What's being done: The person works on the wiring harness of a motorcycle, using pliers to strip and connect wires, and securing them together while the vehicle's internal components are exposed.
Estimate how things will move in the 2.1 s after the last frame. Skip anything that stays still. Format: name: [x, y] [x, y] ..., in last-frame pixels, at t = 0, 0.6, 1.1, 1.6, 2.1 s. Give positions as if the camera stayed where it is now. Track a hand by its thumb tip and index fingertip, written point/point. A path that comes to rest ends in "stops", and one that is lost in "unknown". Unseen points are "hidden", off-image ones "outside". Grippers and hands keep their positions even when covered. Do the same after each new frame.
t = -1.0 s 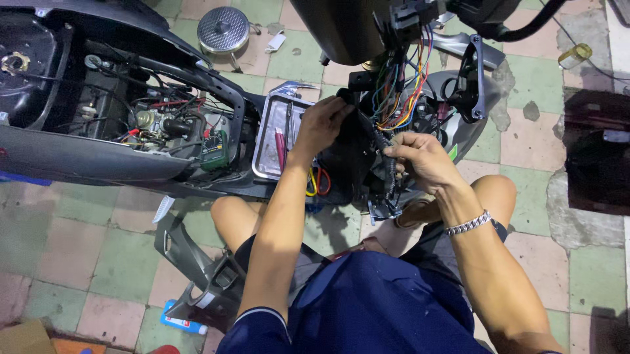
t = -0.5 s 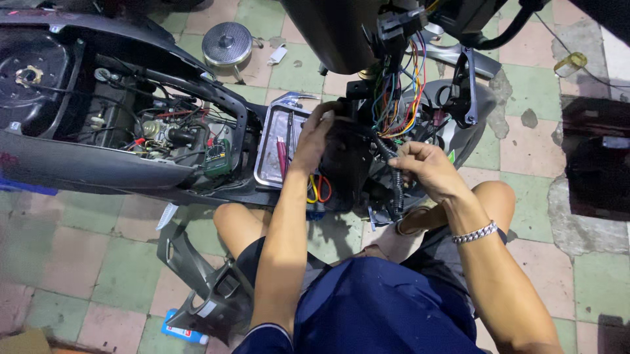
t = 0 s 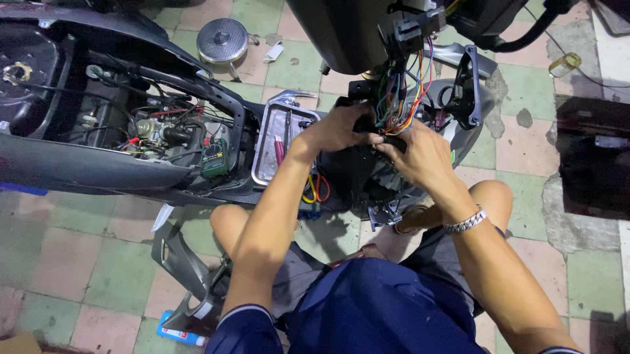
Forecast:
left hand: [378, 140]/[373, 116] [374, 142]/[374, 150] [366, 157]/[366, 159] [374, 196]/[372, 190] [394, 176]/[379, 171]
right hand: [379, 147]/[389, 130] [382, 142]/[382, 131] [376, 140]/[377, 131] [394, 165]/[390, 152] [382, 193]/[393, 173]

